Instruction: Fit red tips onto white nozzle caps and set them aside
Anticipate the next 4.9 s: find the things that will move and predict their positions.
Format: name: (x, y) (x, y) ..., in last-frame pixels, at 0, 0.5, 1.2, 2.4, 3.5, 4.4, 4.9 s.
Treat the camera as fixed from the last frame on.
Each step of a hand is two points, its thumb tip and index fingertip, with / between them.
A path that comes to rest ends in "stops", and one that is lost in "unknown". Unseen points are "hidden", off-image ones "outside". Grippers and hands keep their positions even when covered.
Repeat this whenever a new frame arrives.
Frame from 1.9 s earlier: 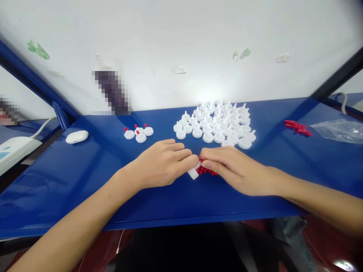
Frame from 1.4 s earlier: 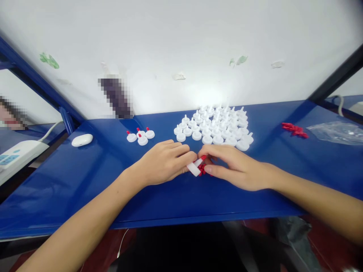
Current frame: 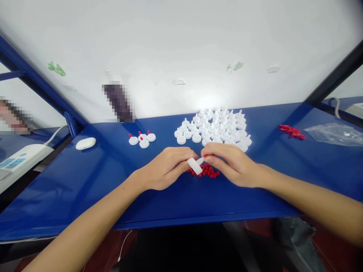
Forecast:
white nozzle cap: (196, 165) (171, 137) (170, 139) (153, 135) stops
small red tip: (205, 157) (172, 130) (169, 134) (151, 130) stops
white nozzle cap: (206, 141) (206, 141) (203, 143) (203, 150) (202, 150) (194, 153) (194, 153)
left hand: (196, 164)/(196, 171) (167, 139)/(170, 136) (163, 143)/(165, 144) (168, 152)/(183, 145) (157, 143)/(166, 135) (169, 146)/(175, 146) (166, 138)/(163, 139)
right hand: (206, 161)/(203, 165) (211, 139)/(207, 135) (208, 142)/(206, 143) (205, 147)/(203, 147) (205, 147)/(203, 149) (204, 152)/(197, 152) (204, 152)/(197, 152)

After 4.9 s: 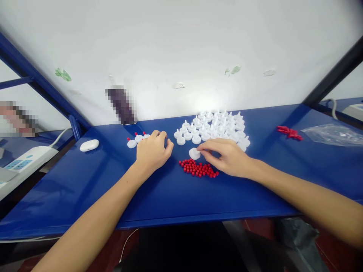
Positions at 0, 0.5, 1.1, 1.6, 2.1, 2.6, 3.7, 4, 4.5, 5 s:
white nozzle cap: (195, 153) (194, 154) (188, 153) (180, 145) (187, 152) (187, 155) (189, 157) (189, 156) (190, 158) (191, 163)
small red tip: hidden hidden hidden hidden (204, 158) (199, 149) (199, 152) (200, 152) (200, 153) (200, 158)
left hand: (167, 139)/(164, 141) (167, 142)/(164, 144) (191, 156)/(183, 158) (182, 146)/(173, 154) (189, 152)/(181, 158) (189, 156)/(183, 159) (195, 164)/(187, 159) (197, 165)/(187, 158) (199, 168)/(188, 160) (200, 179)/(188, 161)
right hand: (204, 152)/(197, 152) (204, 153)/(197, 153) (202, 154)/(194, 147) (214, 162)/(206, 165) (207, 160)/(207, 164) (204, 150)/(200, 149) (202, 154)/(196, 152) (202, 154)/(196, 152) (201, 155)/(198, 154) (202, 160)/(200, 161)

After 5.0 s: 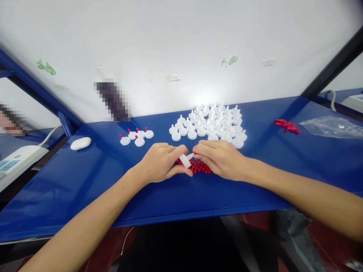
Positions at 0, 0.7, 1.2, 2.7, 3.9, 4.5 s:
left hand: (195, 176)/(183, 158) (196, 176)/(187, 160) (188, 169)/(178, 161) (193, 172)/(184, 161) (193, 158)/(187, 171) (196, 170)/(187, 168)
right hand: (196, 156)/(195, 158) (196, 161)/(201, 166) (196, 161)/(191, 158) (196, 159)/(207, 166) (205, 153)/(202, 161) (202, 159)/(206, 167)

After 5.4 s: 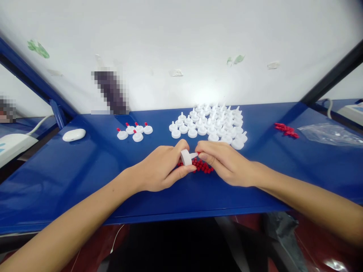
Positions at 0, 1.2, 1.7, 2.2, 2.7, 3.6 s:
white nozzle cap: (187, 157) (186, 160) (186, 160) (177, 146) (171, 145) hidden
small red tip: (199, 154) (199, 157) (193, 151) (188, 145) (174, 139) hidden
white nozzle cap: (192, 133) (192, 133) (192, 133) (192, 133) (192, 135) (193, 145)
left hand: (196, 168)/(184, 164) (194, 171)/(187, 162) (191, 165)/(184, 154) (180, 153)/(187, 139) (177, 147)/(174, 141) (145, 131)/(162, 127)
right hand: (199, 155)/(204, 165) (197, 163)/(197, 162) (195, 156)/(206, 165) (195, 149)/(198, 154) (198, 139)/(190, 135) (199, 144)/(192, 142)

